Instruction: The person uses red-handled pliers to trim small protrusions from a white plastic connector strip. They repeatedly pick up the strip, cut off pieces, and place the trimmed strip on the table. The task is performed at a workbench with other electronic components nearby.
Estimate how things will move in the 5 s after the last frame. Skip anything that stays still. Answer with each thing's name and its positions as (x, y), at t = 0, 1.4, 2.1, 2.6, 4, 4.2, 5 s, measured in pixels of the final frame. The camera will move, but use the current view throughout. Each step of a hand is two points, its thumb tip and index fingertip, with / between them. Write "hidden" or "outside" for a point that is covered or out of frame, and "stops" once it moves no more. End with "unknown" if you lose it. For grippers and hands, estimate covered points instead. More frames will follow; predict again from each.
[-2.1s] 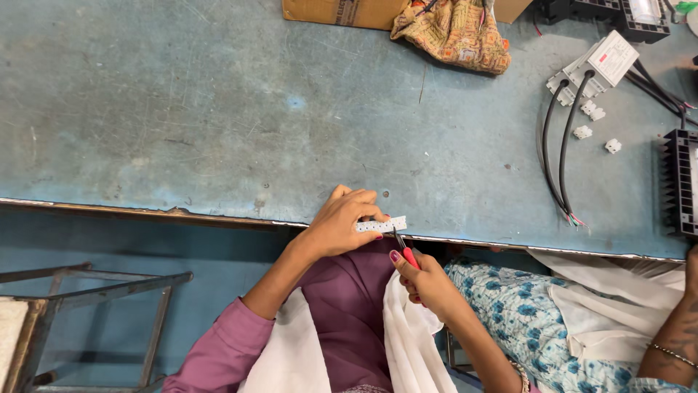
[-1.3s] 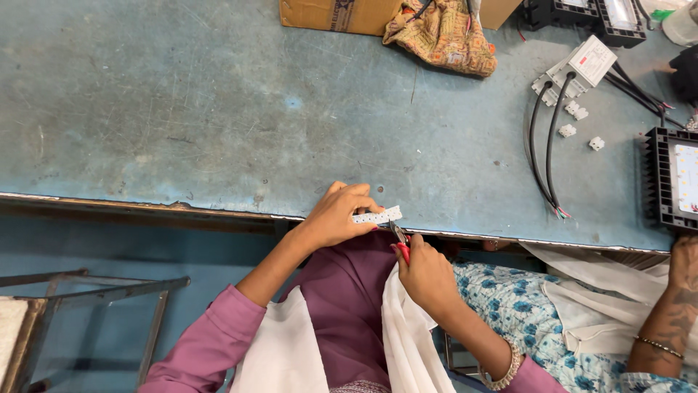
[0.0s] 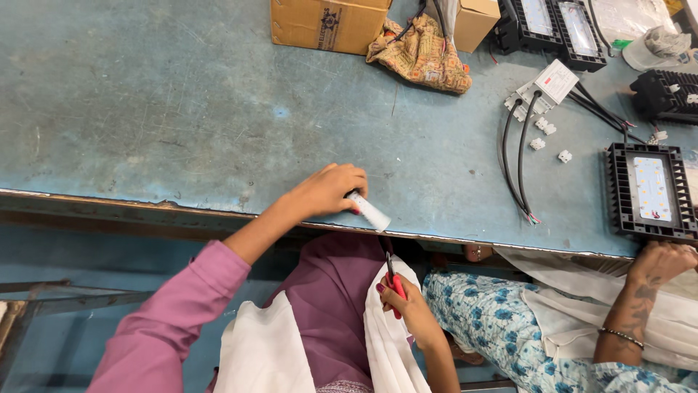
red-handled cutting pliers: (395, 282) (376, 244) (379, 243) (387, 239) (380, 249) (382, 249) (392, 246)
left hand: (359, 211)/(362, 198) (358, 223)/(365, 208) (358, 217)/(358, 210) (385, 210)/(399, 195) (379, 216)/(387, 200) (377, 215)/(385, 198) (380, 215)/(384, 195)
right hand: (381, 287)/(381, 292) (367, 250)/(362, 255) (364, 241)/(378, 261) (375, 237)/(376, 255) (372, 250)/(388, 253) (375, 251)/(392, 249) (393, 252)/(406, 250)

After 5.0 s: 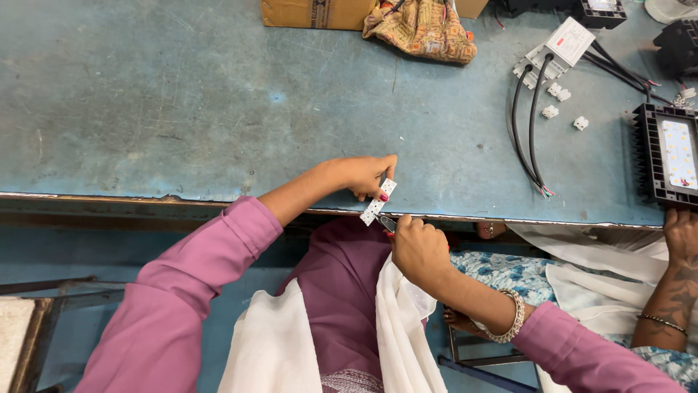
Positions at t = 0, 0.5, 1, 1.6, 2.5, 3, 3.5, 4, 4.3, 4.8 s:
red-handled cutting pliers: (395, 230) (400, 231) (403, 259) (402, 282) (390, 279) (390, 281) (391, 282) (388, 276) (388, 260) (391, 235)
white plastic connector strip: (378, 202) (377, 202) (380, 201) (378, 210) (374, 238) (375, 241) (374, 243) (369, 241) (372, 227) (378, 203)
left hand: (381, 199)/(385, 178) (382, 196)/(381, 180) (363, 199)/(393, 204) (370, 202)/(373, 220) (369, 235)/(366, 242) (372, 239)/(369, 241) (369, 241)/(369, 241) (365, 251)/(353, 248) (366, 232)/(357, 235) (370, 201)/(363, 213)
right hand: (396, 236)/(410, 234) (412, 231)/(415, 233) (399, 257)/(389, 261) (395, 293)/(385, 281) (388, 304)/(370, 292) (383, 301)/(374, 290) (385, 301)/(371, 290) (373, 278)/(388, 297) (373, 266)/(388, 280) (385, 238)/(395, 241)

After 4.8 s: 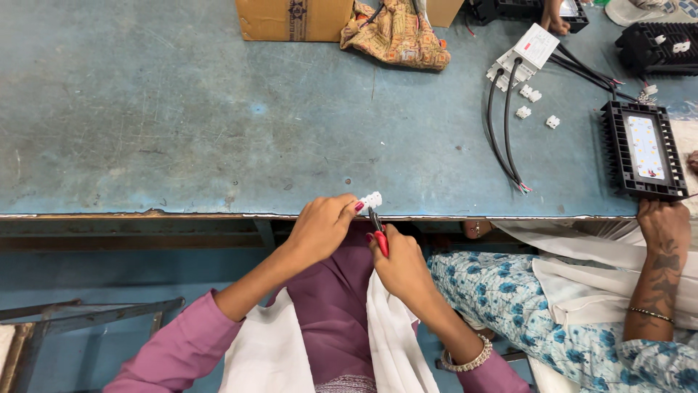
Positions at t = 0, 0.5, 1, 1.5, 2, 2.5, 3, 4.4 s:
red-handled cutting pliers: (380, 237) (394, 207) (391, 173) (398, 174) stops
white plastic connector strip: (364, 204) (347, 184) (345, 205) (350, 244) (353, 254) (348, 251) (331, 299) (350, 280)
left hand: (356, 202)/(350, 215) (335, 181)/(343, 196) (337, 202)/(342, 222) (348, 242)/(335, 246) (347, 226)/(332, 252) (345, 230)/(324, 250) (329, 279)/(317, 294) (345, 266)/(345, 261)
right hand: (373, 239)/(383, 241) (386, 210)/(401, 206) (374, 175)/(384, 162) (365, 249)/(361, 236) (367, 254)/(364, 251) (361, 251)/(355, 249) (338, 298)/(334, 297) (362, 289)/(361, 279)

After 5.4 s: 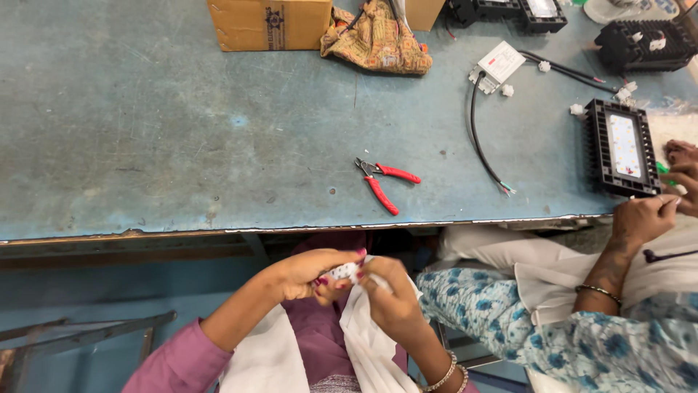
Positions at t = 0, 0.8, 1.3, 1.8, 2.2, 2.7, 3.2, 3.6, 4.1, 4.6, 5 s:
white plastic connector strip: (340, 273) (342, 281) (333, 288) (321, 334) (333, 302) (331, 325) (244, 302) (291, 181) (295, 178) (299, 180) (305, 186)
small white connector piece: hidden hidden hidden hidden hidden (359, 327) (506, 245) (503, 135) stops
left hand: (359, 252)/(350, 279) (353, 262)/(340, 291) (332, 269)/(327, 301) (339, 315)/(321, 345) (336, 279)/(329, 306) (341, 304)/(323, 332) (256, 282)/(255, 310) (297, 187)/(295, 169) (303, 181)/(296, 165) (303, 182)/(299, 170) (309, 191)/(306, 176)
right hand: (361, 280)/(362, 276) (366, 285)/(368, 280) (352, 282)/(343, 275) (355, 351)/(362, 345) (357, 301)/(348, 293) (351, 336)/(353, 321) (508, 256)/(512, 247) (499, 161)/(507, 143) (300, 240)/(312, 212) (285, 245)/(288, 235) (295, 262)/(292, 244)

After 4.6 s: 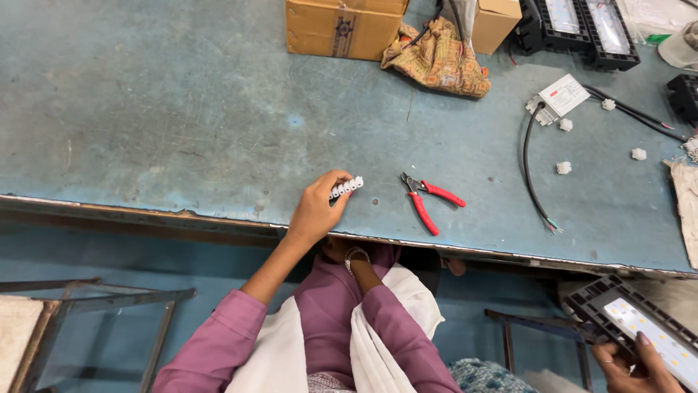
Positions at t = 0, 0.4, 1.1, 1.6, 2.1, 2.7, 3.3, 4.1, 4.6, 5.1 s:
red-handled cutting pliers: (425, 196) (425, 196) (425, 196) (425, 196) (422, 204) (403, 251) (373, 258) (376, 256) (377, 253) (378, 249)
white plastic connector strip: (346, 188) (350, 194) (346, 203) (354, 201) (352, 201) (360, 210) (362, 218) stops
left hand: (349, 190)/(347, 177) (353, 200)/(352, 184) (351, 203)/(352, 196) (359, 203)/(358, 190) (355, 210)/(358, 193) (360, 216)/(357, 199) (360, 228)/(358, 215) stops
right hand: (314, 244)/(318, 235) (322, 264)/(322, 245) (307, 249)/(304, 235) (425, 218)/(444, 192) (413, 213)/(438, 193) (409, 272)/(394, 247) (368, 279)/(356, 262) (372, 276)/(361, 261) (371, 271)/(365, 261) (369, 251)/(368, 265)

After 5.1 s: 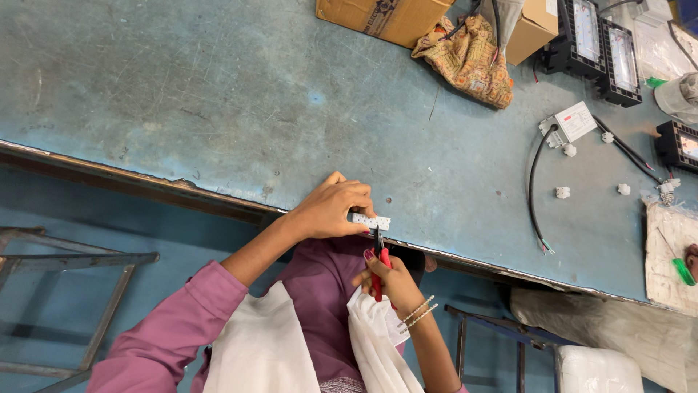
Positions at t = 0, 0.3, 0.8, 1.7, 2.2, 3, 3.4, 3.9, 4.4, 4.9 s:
red-handled cutting pliers: (380, 254) (380, 253) (375, 261) (388, 257) (380, 270) (393, 287) (385, 280) (374, 283) (382, 282) (374, 273)
white plastic connector strip: (371, 222) (370, 221) (367, 221) (383, 214) (382, 236) (382, 241) (383, 241) (363, 213) (367, 230) (328, 264)
left hand: (366, 231)/(365, 221) (366, 229)/(365, 218) (385, 289)/(378, 263) (401, 275)/(381, 255) (381, 206)/(360, 234) (377, 209)/(369, 240) (384, 213)/(365, 229) (392, 203)/(355, 196) (379, 235)/(384, 220) (384, 235)/(395, 226)
right hand: (370, 255)/(367, 269) (367, 253)/(376, 269) (361, 260)/(360, 280) (370, 254)/(365, 270) (363, 271)/(367, 286) (375, 289)/(382, 303) (367, 285)/(376, 292) (359, 292)/(359, 292) (369, 292)/(365, 290) (362, 283)/(360, 281)

